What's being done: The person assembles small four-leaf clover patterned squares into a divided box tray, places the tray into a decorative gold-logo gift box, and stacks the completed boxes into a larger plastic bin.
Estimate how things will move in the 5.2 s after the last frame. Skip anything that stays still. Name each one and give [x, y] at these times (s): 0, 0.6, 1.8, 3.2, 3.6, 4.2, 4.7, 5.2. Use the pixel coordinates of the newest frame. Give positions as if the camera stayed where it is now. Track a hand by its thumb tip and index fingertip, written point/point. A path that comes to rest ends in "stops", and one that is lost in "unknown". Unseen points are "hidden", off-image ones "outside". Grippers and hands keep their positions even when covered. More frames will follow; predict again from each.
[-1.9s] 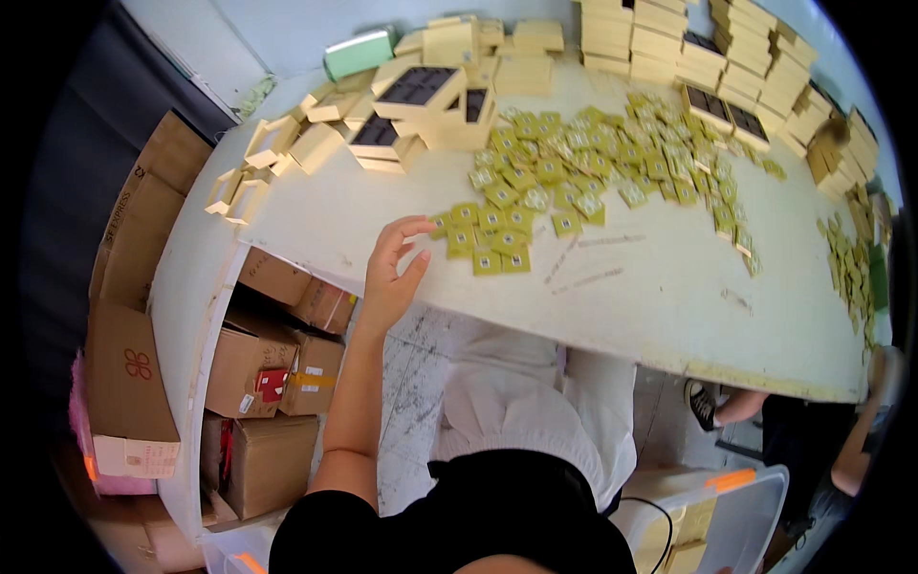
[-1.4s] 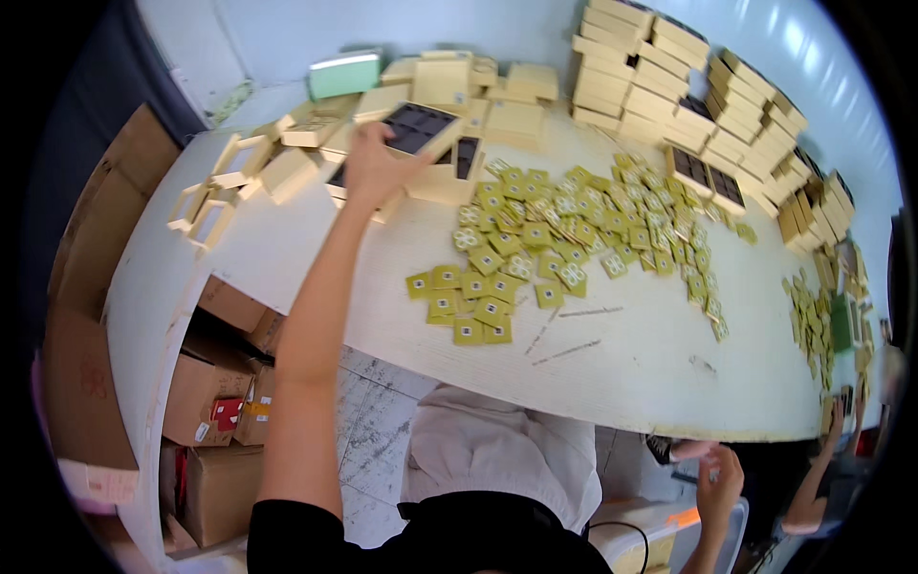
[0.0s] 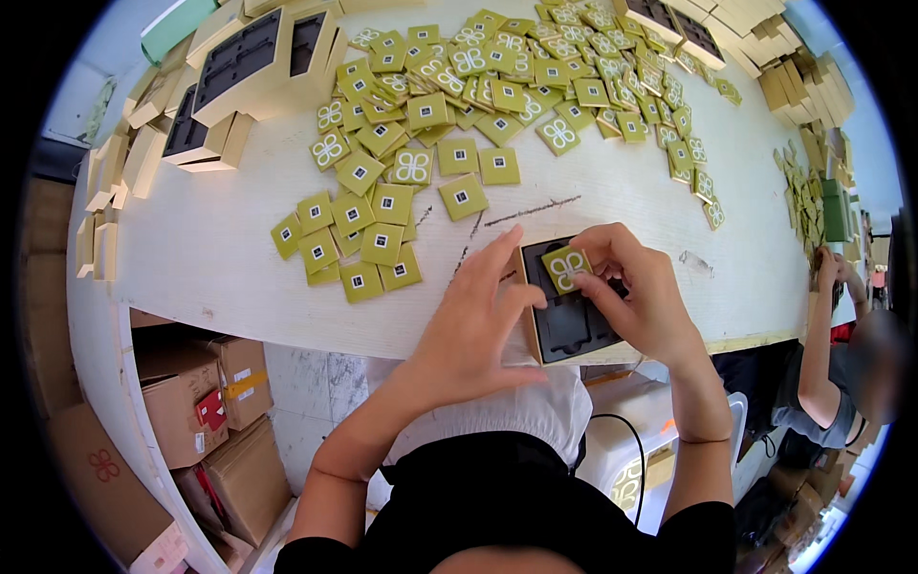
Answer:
green clover square: [568, 268] [555, 283] [552, 275] stops
green clover square: [558, 135] [558, 135] [558, 137] [597, 271] stops
left hand: [545, 372]/[539, 300] [549, 371]/[541, 288] [529, 371]/[544, 299] [532, 364]/[568, 305] [544, 363]/[574, 298] [544, 361]/[569, 293] [540, 362]/[568, 293] [544, 359]/[574, 299]
right hand: [576, 285]/[573, 251] [579, 323]/[578, 288] [569, 173]/[554, 140] [597, 301]/[597, 275] [594, 334]/[595, 288] [584, 340]/[583, 286] [584, 339]/[582, 280] [583, 347]/[595, 285]

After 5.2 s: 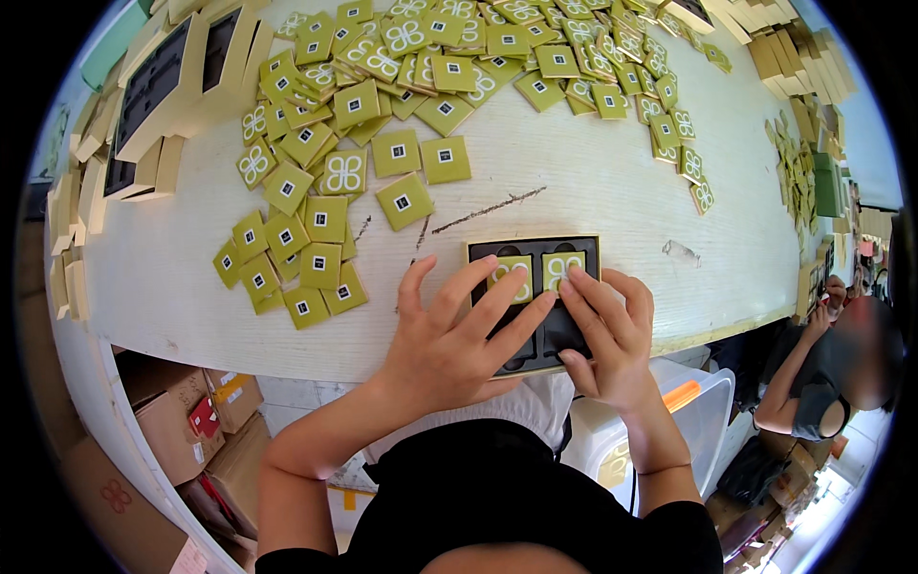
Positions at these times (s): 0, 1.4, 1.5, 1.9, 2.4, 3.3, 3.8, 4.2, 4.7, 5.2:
green clover square: [582, 90] [512, 339] [511, 343] [510, 345] [504, 335] stops
green clover square: hidden [596, 124] [596, 124] [596, 124] [596, 124] [596, 124] [626, 125] [563, 334] [561, 328] [556, 328]
left hand: [513, 365]/[541, 304] [473, 375]/[490, 349] [471, 374]/[489, 347] [477, 373]/[482, 339] [477, 373]/[491, 343] [461, 366]/[477, 350] [478, 380]/[507, 353] [484, 381]/[519, 351] [516, 385]/[544, 358] [507, 377]/[540, 358]
right hand: [555, 352]/[565, 286] [538, 329]/[546, 327] [539, 333]/[545, 333] [528, 346]/[537, 351] [517, 370]/[523, 340] [557, 341]/[553, 308] [599, 123]/[610, 106] [570, 319]/[576, 310] [563, 324]/[581, 289] [566, 325]/[579, 275]

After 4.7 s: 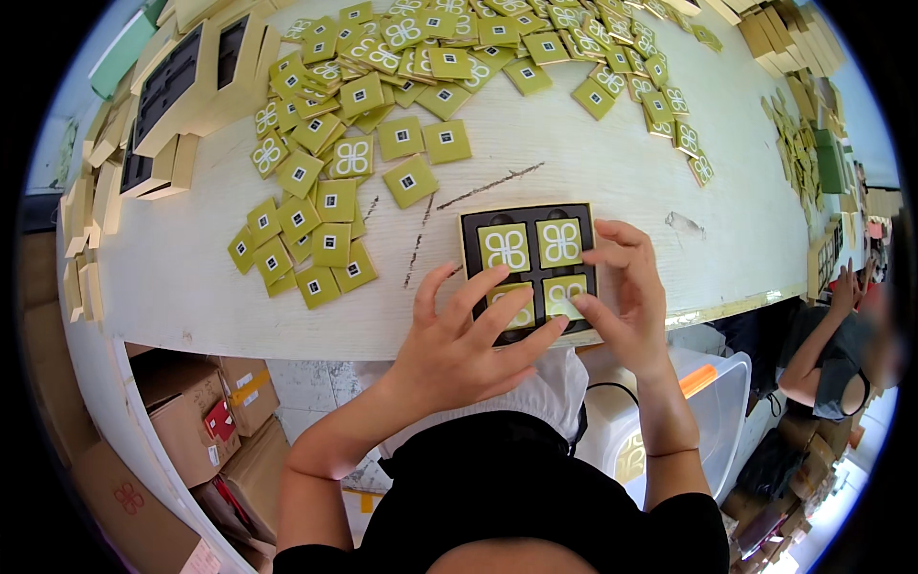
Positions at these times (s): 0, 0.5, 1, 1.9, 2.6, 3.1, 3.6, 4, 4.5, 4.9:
cream box base with black divided tray: [529, 273] [525, 274] [521, 274] [513, 273] [510, 271] [512, 274] [514, 273] [516, 275] [524, 266] [536, 268]
left hand: [526, 363]/[552, 331] [516, 355]/[548, 332] [515, 355]/[550, 332] [503, 358]/[541, 333] [506, 356]/[544, 333] [507, 354]/[545, 334] [509, 344]/[546, 326] [507, 348]/[528, 317] [524, 358]/[511, 259] [470, 351]/[484, 319]
right hand: [570, 298]/[584, 260] [572, 299]/[581, 247] [576, 302]/[581, 248] [573, 303]/[570, 255] [575, 304]/[581, 252] [576, 332]/[574, 303] [548, 336]/[567, 298] [546, 339]/[553, 299] [522, 331]/[539, 241] [546, 334]/[551, 281]

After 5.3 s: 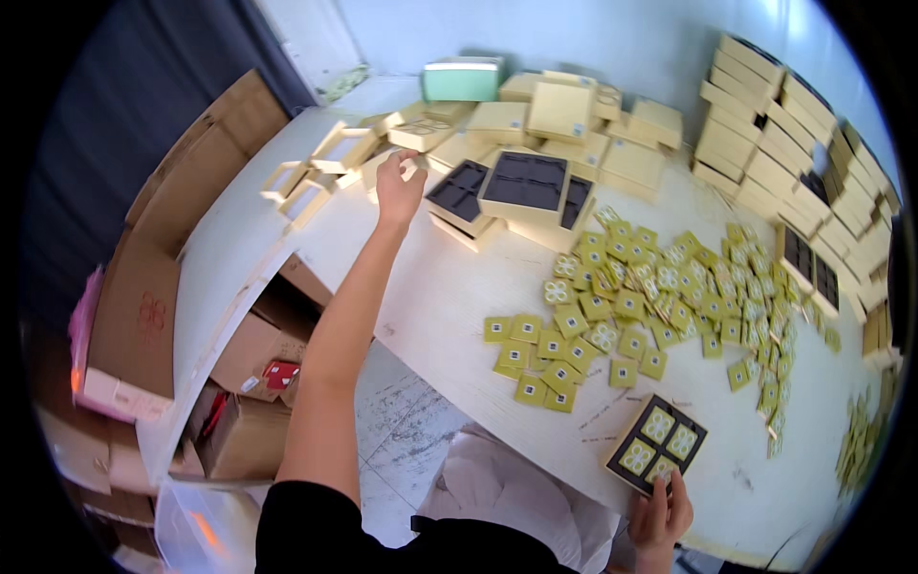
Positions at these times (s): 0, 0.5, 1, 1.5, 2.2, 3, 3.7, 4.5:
cream box lid with gold logo: [384, 169] [384, 169] [388, 170] [347, 176] [472, 385] [460, 333] [775, 365] [678, 440]
cream box base with black divided tray: hidden hidden hidden hidden hidden [512, 394] [403, 257] [453, 297]
left hand: [424, 171]/[412, 154] [381, 195]/[372, 189] [391, 200]/[371, 169] [345, 196]/[348, 185] [411, 423]/[510, 375] [432, 337]/[514, 319] [363, 258]/[390, 249] [546, 429]/[574, 415]
right hand: [646, 499]/[660, 479] [649, 512]/[664, 496] [649, 509]/[670, 495] [649, 503]/[671, 489] [508, 441]/[463, 359] [495, 412]/[478, 283] [790, 427]/[764, 388] [653, 497]/[695, 418]

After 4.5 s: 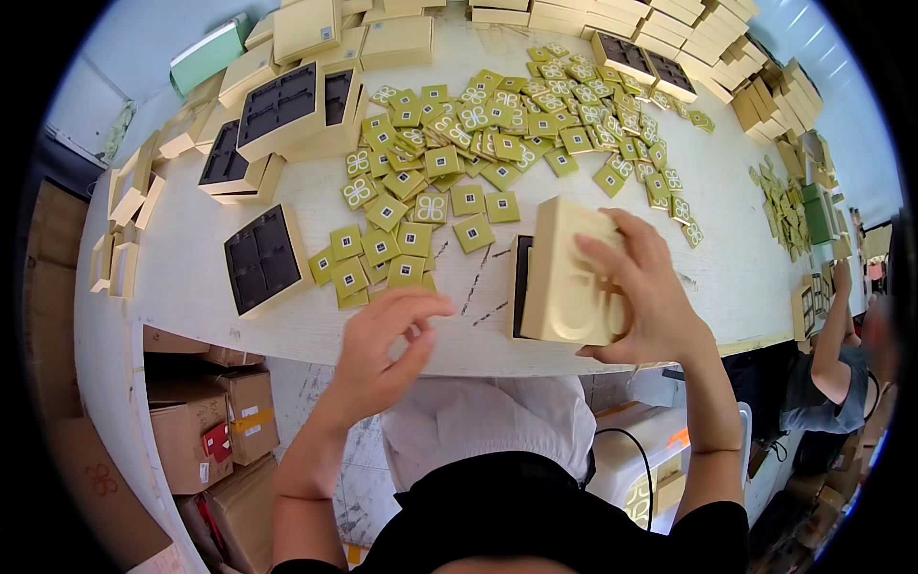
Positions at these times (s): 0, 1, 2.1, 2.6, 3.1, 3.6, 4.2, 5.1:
cream box base with black divided tray: [538, 287] [599, 362] [613, 551] hidden hidden hidden hidden hidden
cream box lid with gold logo: [579, 273] [595, 359] [616, 550] hidden hidden hidden hidden hidden
cream box base with black divided tray: [267, 260] [267, 260] [267, 260] [267, 260] [267, 260] [267, 260] [385, 350] [539, 324]
green clover square: [473, 232] [473, 232] [473, 232] [473, 232] [473, 232] [473, 232] [470, 245] [540, 243]
left hand: [425, 336]/[442, 305] [542, 388]/[553, 323] [557, 420]/[577, 382] [531, 422]/[558, 397] [266, 301]/[248, 273] [267, 314]/[236, 277] [368, 413]/[351, 346] [517, 382]/[516, 310]
right hand: [592, 343]/[584, 241] [586, 385]/[643, 327] [635, 553]/[636, 548] [598, 541]/[624, 528] [751, 406]/[755, 394] [578, 307]/[557, 301] [489, 261]/[468, 237] [537, 256]/[542, 235]

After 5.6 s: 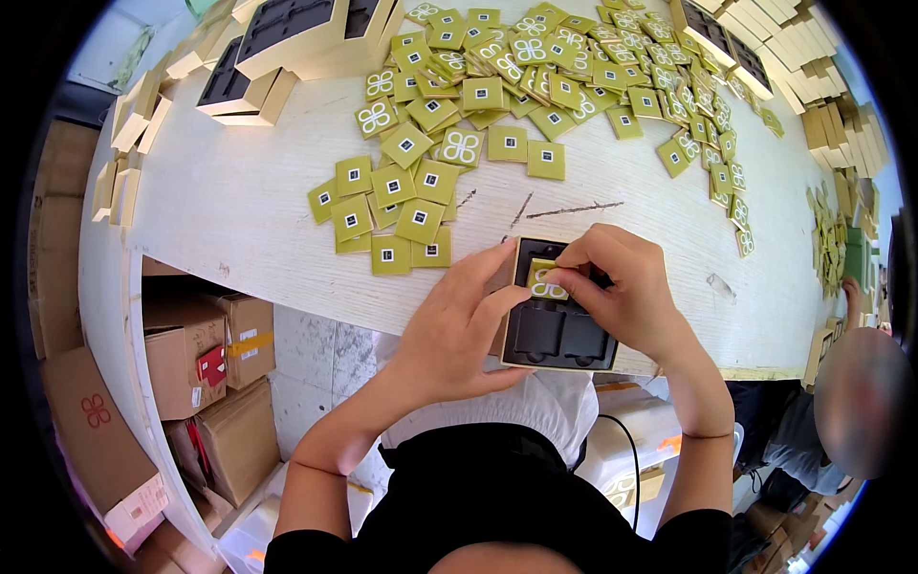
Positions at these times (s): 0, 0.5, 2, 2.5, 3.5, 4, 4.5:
green clover square: [545, 159] [545, 159] [545, 159] [585, 145] [601, 290] stops
left hand: [522, 367]/[529, 288] [516, 368]/[542, 295] [524, 372]/[548, 300] [518, 375]/[551, 308] [542, 379]/[577, 313] [551, 375]/[573, 311] [544, 373]/[568, 309]
right hand: [560, 284]/[565, 265] [566, 320]/[562, 291] [593, 240]/[581, 209] [600, 169]/[583, 123] [604, 301]/[608, 276] [606, 329]/[604, 287] [604, 341]/[603, 296]

